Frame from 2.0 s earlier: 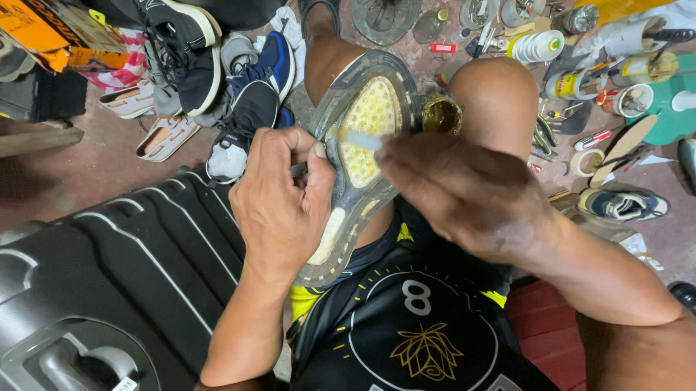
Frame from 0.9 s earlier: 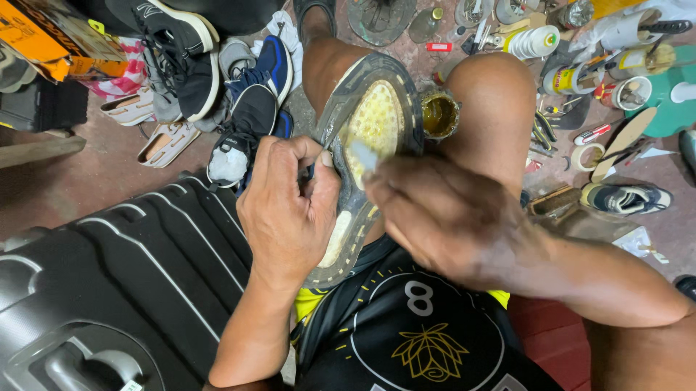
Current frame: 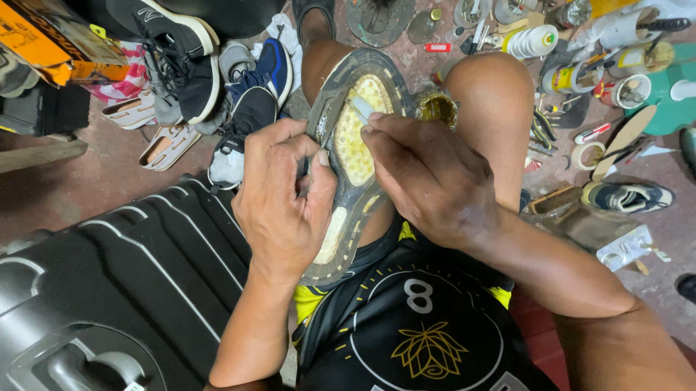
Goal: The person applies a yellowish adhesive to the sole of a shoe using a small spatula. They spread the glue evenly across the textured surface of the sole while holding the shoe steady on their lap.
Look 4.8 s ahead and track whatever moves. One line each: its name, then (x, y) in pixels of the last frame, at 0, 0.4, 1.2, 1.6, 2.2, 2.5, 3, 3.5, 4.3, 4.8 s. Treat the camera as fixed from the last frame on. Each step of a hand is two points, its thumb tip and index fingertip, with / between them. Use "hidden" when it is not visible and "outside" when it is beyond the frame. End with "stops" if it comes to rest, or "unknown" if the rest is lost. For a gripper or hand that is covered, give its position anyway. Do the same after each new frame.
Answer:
shoe with gray and pale yellow sole: (350, 165) (355, 171) (366, 164) (328, 181) (347, 177) (358, 175) (361, 178) (357, 176) (355, 166) (353, 173)
small pale blue spatula: (364, 111) (392, 126) (449, 115) (418, 129) (482, 113) (496, 115) (672, 96) (390, 135) (381, 114) (374, 133)
left hand: (320, 155)/(311, 151) (358, 146)/(320, 73) (335, 106)/(326, 94) (337, 124)/(328, 123) unknown
right hand: (377, 156)/(370, 137) (387, 145)/(391, 110) (461, 144)/(464, 93) (435, 141)/(435, 131) (470, 126)/(476, 111) (538, 96)/(528, 93) outside/(690, 115) (409, 167)/(419, 147) (381, 158)/(373, 135) (368, 182)/(358, 158)

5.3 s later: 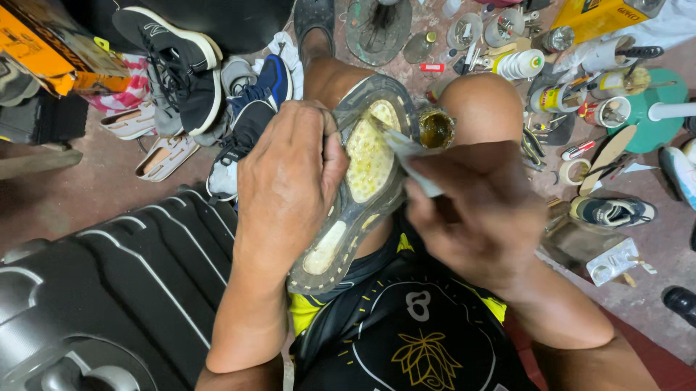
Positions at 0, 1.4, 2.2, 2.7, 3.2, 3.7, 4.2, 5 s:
small pale blue spatula: (408, 154) (375, 161) (380, 145) (363, 141) (358, 146) (349, 163) (434, 142) (455, 136)
left hand: (334, 137)/(324, 130) (336, 138)/(327, 132) (331, 140)/(321, 136) (320, 140)/(312, 133) (327, 152)/(308, 127) (316, 174)/(298, 142) (311, 174)/(305, 168) (309, 176)/(305, 173)
right hand: (412, 181)/(416, 163) (364, 164)/(376, 137) (373, 162)/(384, 133) (380, 163)/(373, 133) (378, 166)/(371, 139) (383, 175)/(364, 155) (456, 160)/(451, 130) (461, 144)/(466, 126)

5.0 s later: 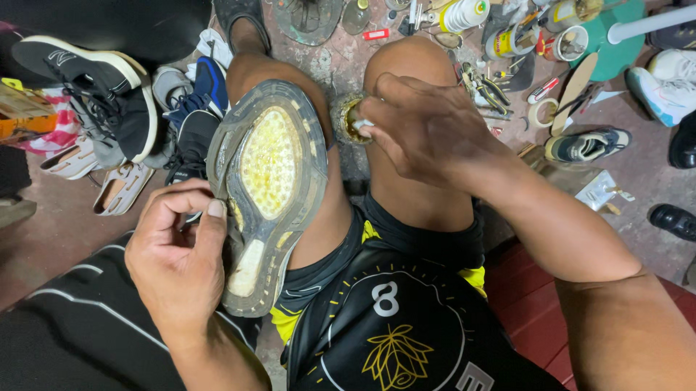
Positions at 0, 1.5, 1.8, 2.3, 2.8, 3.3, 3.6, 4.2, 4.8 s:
small pale blue spatula: (363, 127) (260, 173) (256, 176) (283, 132) (268, 165) (282, 159) (268, 173) (243, 204) (217, 186)
left hand: (217, 205)/(211, 203) (222, 209)/(215, 205) (222, 211)/(215, 204) (229, 213)/(219, 206) (227, 218)/(216, 207) (229, 218)/(218, 208) (224, 217)/(211, 205) (210, 209)/(204, 204) (223, 204)/(218, 201)
right hand: (374, 133)/(370, 115) (271, 174)/(272, 157) (262, 175)/(268, 156) (296, 132)/(308, 123) (287, 178)/(295, 164) (291, 170)/(304, 158) (285, 182)/(290, 163) (278, 211)/(256, 198) (216, 187)/(229, 169)

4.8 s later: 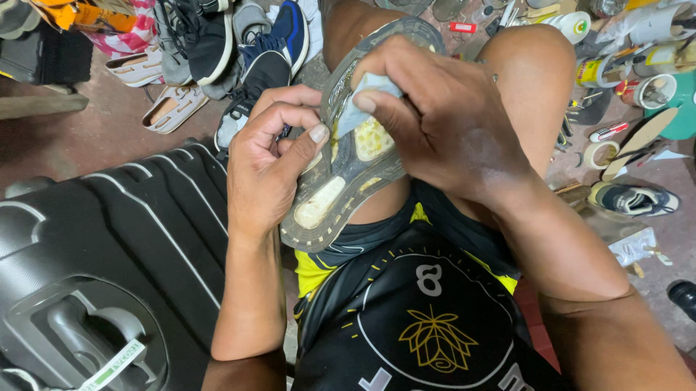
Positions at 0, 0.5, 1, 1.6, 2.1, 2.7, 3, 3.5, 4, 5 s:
small pale blue spatula: (357, 106) (356, 106) (390, 94) (500, 92) (558, 74) (552, 93) (548, 106) (339, 130) (349, 89) (380, 154)
left hand: (323, 137)/(321, 131) (321, 137)/(318, 134) (319, 137)/(317, 134) (310, 139)/(308, 132) (307, 133)/(307, 126) (305, 130)/(304, 133) (305, 126)/(306, 132) stops
right hand: (359, 106)/(373, 93) (356, 74)/(374, 78) (425, 53)/(412, 67) (517, 101)/(515, 80) (594, 67)/(592, 56) (562, 55)/(589, 22) (520, 121)/(547, 69) (356, 127)/(329, 92) (364, 91)/(354, 43) (404, 161)/(419, 125)

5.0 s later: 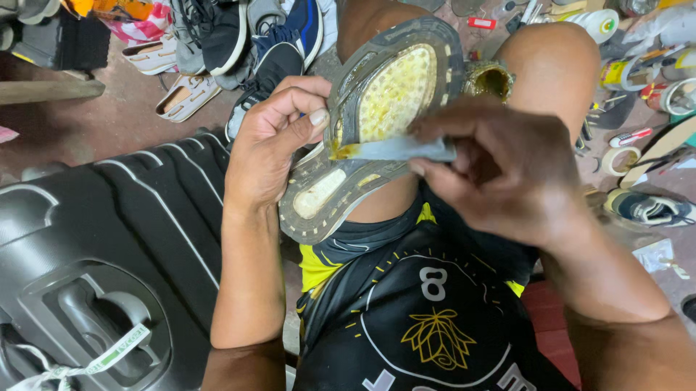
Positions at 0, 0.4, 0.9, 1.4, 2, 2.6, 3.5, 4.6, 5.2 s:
small pale blue spatula: (394, 150) (376, 163) (373, 174) (387, 180) (361, 148) (383, 137) (367, 159) (377, 150) (388, 133)
right hand: (418, 159)/(435, 122) (387, 186)/(405, 171) (380, 200)/(404, 180) (392, 205)/(397, 178) (412, 168)/(382, 153) (399, 152)/(401, 120) (366, 190)/(385, 174) (415, 170)/(379, 155) (401, 144)/(411, 118)

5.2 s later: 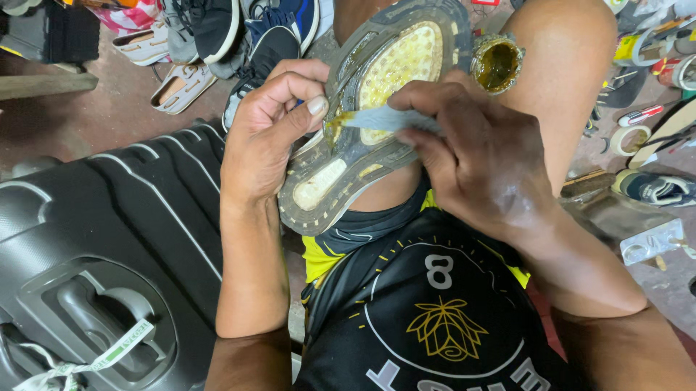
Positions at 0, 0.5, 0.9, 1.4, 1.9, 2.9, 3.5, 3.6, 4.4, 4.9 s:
shoe with gray and pale yellow sole: (372, 115) (370, 115) (375, 115) (379, 116) (378, 120) (377, 124) (374, 122) (375, 122) (373, 129) (383, 156)
small pale blue spatula: (383, 119) (372, 158) (375, 144) (386, 157) (401, 161) (384, 122) (371, 148) (448, 106) outside (524, 41)
left hand: (320, 107)/(322, 110) (319, 107)/(323, 107) (325, 114)/(326, 116) (336, 119)/(333, 118) (335, 121)/(333, 120) (340, 123)/(335, 123) (336, 125)/(331, 122) (326, 120)/(325, 115) (314, 119)/(329, 86) (344, 154)/(356, 133)
right hand: (397, 130)/(406, 102) (367, 177)/(398, 153) (371, 171)/(406, 158) (386, 169)/(419, 168) (398, 173)/(431, 165) (435, 174)/(383, 139) (451, 177)/(421, 144) (492, 134)/(496, 108) outside (534, 55)/(548, 16)

